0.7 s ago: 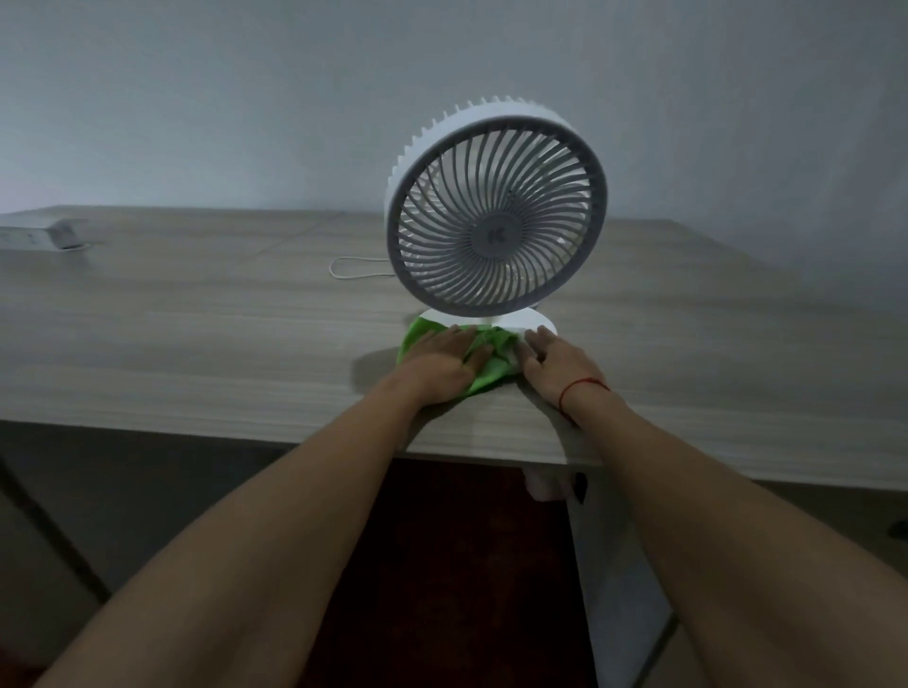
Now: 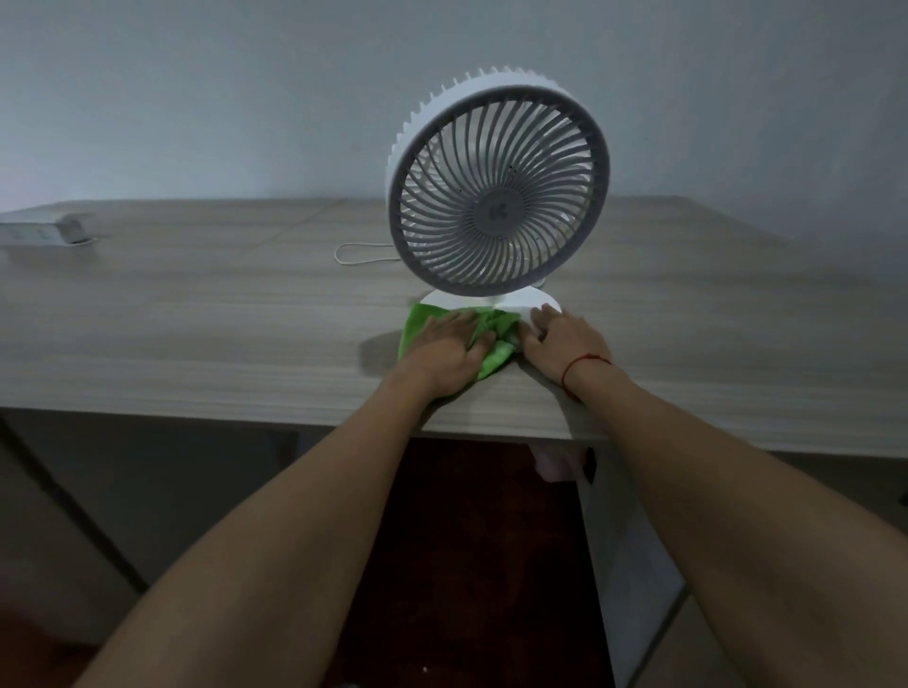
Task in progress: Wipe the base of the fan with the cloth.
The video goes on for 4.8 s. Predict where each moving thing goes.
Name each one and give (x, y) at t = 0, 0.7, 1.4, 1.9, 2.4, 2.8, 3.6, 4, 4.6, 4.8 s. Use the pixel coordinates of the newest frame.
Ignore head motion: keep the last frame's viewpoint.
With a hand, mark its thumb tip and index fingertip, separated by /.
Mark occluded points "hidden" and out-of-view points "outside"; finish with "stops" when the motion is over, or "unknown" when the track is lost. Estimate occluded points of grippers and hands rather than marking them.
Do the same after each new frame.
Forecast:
green cloth: (463, 338) (443, 326) (440, 314) (467, 342) (437, 318) (476, 346) (469, 345) (492, 330) (502, 337) (520, 330)
left hand: (489, 333)/(477, 314) (463, 311)/(442, 304) (451, 295)/(439, 302) (482, 332)/(469, 311) (450, 305)/(438, 307) (485, 311)/(476, 297) (460, 328)/(440, 327) (467, 317)/(432, 300) (436, 311)/(431, 305) (432, 316)/(429, 309)
right hand: (521, 323)/(535, 309) (524, 322)/(526, 311) (516, 324)/(516, 325) (517, 320)/(521, 314) (519, 322)/(521, 318) (562, 304)/(548, 321) (496, 299)/(496, 326) (539, 310)/(530, 305) (483, 332)/(493, 312) (520, 316)/(522, 307)

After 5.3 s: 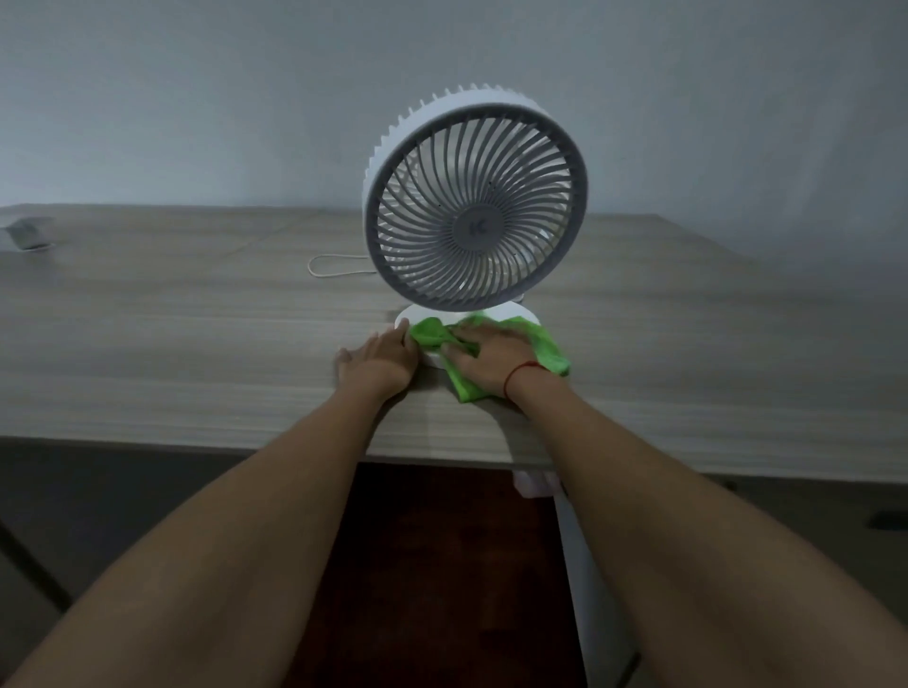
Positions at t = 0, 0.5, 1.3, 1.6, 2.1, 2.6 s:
green cloth: (490, 353) (529, 354) (474, 365) (477, 375) (364, 367) (251, 367)
left hand: (408, 334)/(405, 321) (412, 333)/(407, 320) (465, 342)/(454, 347) (472, 358)/(444, 357) (345, 345)/(321, 348) (231, 350)/(185, 348)
right hand: (445, 344)/(453, 325) (494, 333)/(507, 333) (480, 352)/(515, 348) (495, 354)/(531, 352) (390, 360)/(396, 360) (292, 352)/(314, 350)

